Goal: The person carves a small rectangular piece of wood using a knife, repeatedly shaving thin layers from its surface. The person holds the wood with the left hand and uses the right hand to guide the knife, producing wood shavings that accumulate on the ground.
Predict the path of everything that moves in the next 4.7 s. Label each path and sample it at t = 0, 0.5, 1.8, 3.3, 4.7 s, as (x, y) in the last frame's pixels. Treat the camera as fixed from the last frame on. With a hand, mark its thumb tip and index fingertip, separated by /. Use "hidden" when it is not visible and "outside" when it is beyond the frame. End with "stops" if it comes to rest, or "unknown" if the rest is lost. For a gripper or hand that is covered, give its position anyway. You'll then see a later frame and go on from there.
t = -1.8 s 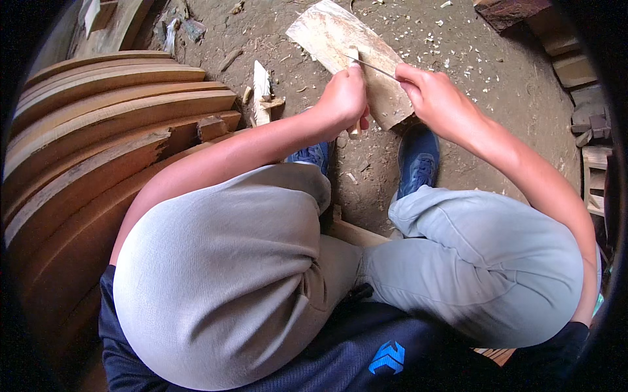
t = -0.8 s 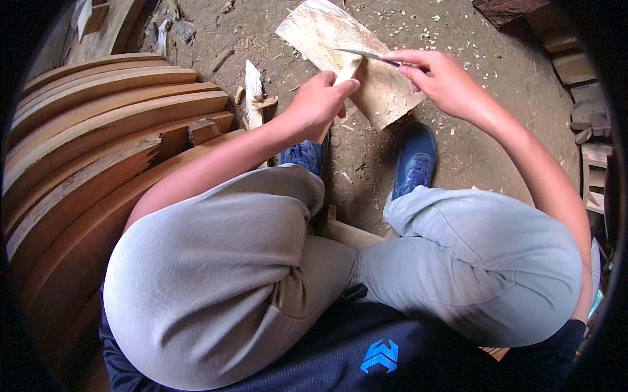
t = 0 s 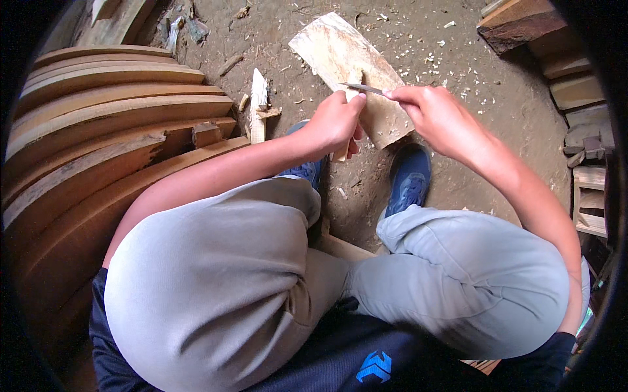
right hand: (409, 105)/(396, 97) (413, 110)/(394, 100) (407, 122)/(391, 102) (408, 108)/(400, 102) (404, 100)/(390, 91)

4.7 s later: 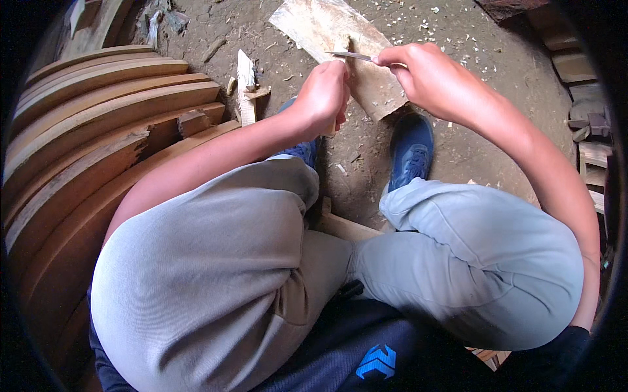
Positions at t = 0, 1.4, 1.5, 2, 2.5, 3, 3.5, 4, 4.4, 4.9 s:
carving knife: (367, 58) (364, 52) (364, 52) (358, 48) (352, 42) (364, 50) (368, 53) (364, 49) (363, 50) (359, 46)
left hand: (344, 68)/(350, 81) (342, 62)/(347, 78) (340, 62)/(348, 77) (340, 57)/(346, 80) (339, 55)/(349, 75) (344, 60)/(347, 72) stops
right hand: (398, 66)/(382, 57) (396, 60)/(382, 53) (397, 61)/(382, 53) (397, 73)/(370, 53) (389, 63)/(371, 51) (391, 58)/(378, 50) (394, 64)/(382, 56) (394, 73)/(385, 59) (400, 71)/(379, 54) (394, 67)/(381, 56)

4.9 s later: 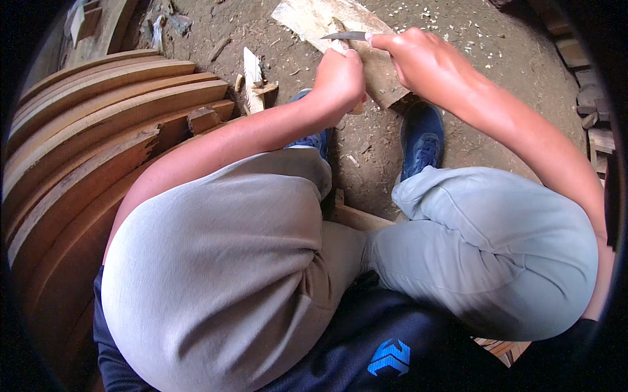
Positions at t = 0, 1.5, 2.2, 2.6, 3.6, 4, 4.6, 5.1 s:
carving knife: (361, 36) (367, 36) (367, 39) (369, 39) (353, 40) (355, 2) (386, 19) (378, 26)
small rectangular wood piece: (345, 59) (337, 58) (334, 65) (340, 64) (344, 63) (339, 63) (357, 77) (356, 79)
left hand: (350, 54)/(358, 67) (350, 50)/(352, 67) (343, 55)/(343, 73) (351, 54)/(353, 75) (354, 53)/(361, 72) (352, 54)/(355, 72) (373, 69)/(366, 87) (374, 72)/(364, 92)
right hand: (398, 55)/(384, 44) (388, 46)/(377, 38) (387, 43)/(384, 39) (391, 46)/(384, 39) (390, 63)/(366, 47) (384, 24)/(366, 6) (371, 45)/(375, 36) (378, 48)/(379, 41)

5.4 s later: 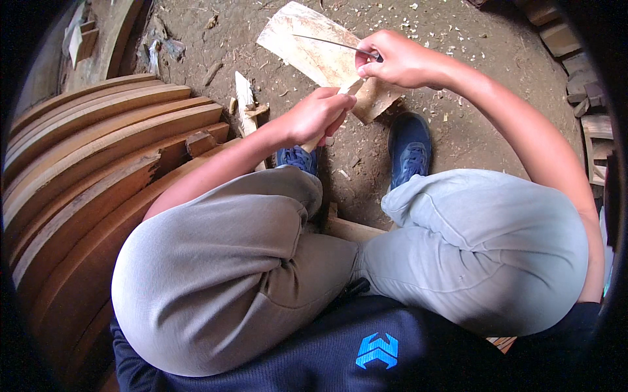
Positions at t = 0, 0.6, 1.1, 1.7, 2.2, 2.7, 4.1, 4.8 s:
carving knife: (359, 50) (379, 67) (441, 20) (400, 39) (378, 75) (374, 76) (372, 77) (343, 66)
small rectangular wood piece: (337, 106) (339, 117) (342, 102) (330, 98) stops
left hand: (354, 98)/(342, 119) (353, 115)/(336, 129) (355, 94)/(348, 116) (343, 84)/(338, 101) (336, 88)/(328, 111) (333, 88)/(326, 107) (336, 87)/(326, 109) (339, 86)/(334, 107)
right hand: (363, 72)/(364, 66) (386, 97)/(387, 92) (420, 26)/(425, 28) (403, 44)/(408, 43) (391, 74)/(396, 74) (389, 74)/(393, 75) (387, 78)/(388, 77) (365, 74)/(366, 70)

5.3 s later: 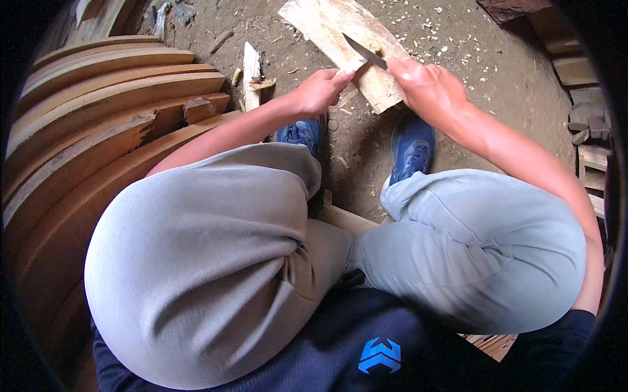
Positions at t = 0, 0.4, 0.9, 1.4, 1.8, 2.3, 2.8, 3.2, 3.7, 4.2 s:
carving knife: (378, 61) (378, 62) (376, 64) (384, 66) (382, 66) (359, 49) (388, 61) (384, 67) (382, 66) (373, 69)
right hand: (406, 76)/(397, 66) (409, 80)/(397, 68) (389, 71)/(386, 69) (401, 72)/(394, 70) (410, 82)/(404, 75) (375, 55)/(374, 56) (399, 66)/(396, 62) (399, 71)/(394, 68) (398, 72)/(395, 71) (381, 68)/(380, 70)

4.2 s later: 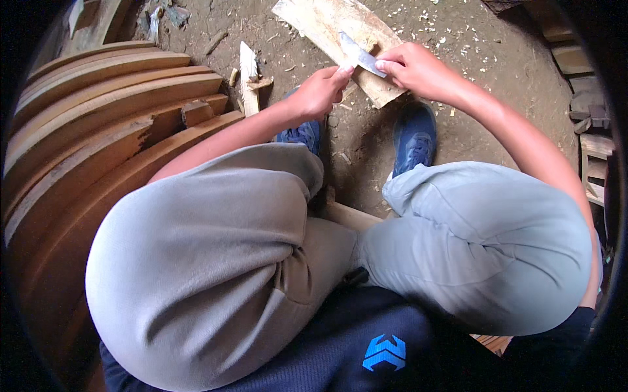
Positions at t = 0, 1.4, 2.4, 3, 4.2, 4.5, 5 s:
carving knife: (371, 64) (383, 59) (366, 51) (374, 58) (388, 53) (365, 63) (367, 61)
left hand: (352, 66)/(345, 87) (351, 66)/(343, 86) (349, 66)/(341, 88) (347, 66)/(339, 88) (350, 70)/(360, 81) (344, 73)/(356, 83) (353, 64)/(362, 82)
right hand: (379, 63)/(378, 65) (398, 60)/(396, 60) (379, 54)/(374, 55) (388, 63)/(385, 60) (409, 69)/(392, 52) (405, 88)/(385, 69) (411, 100)/(389, 70)

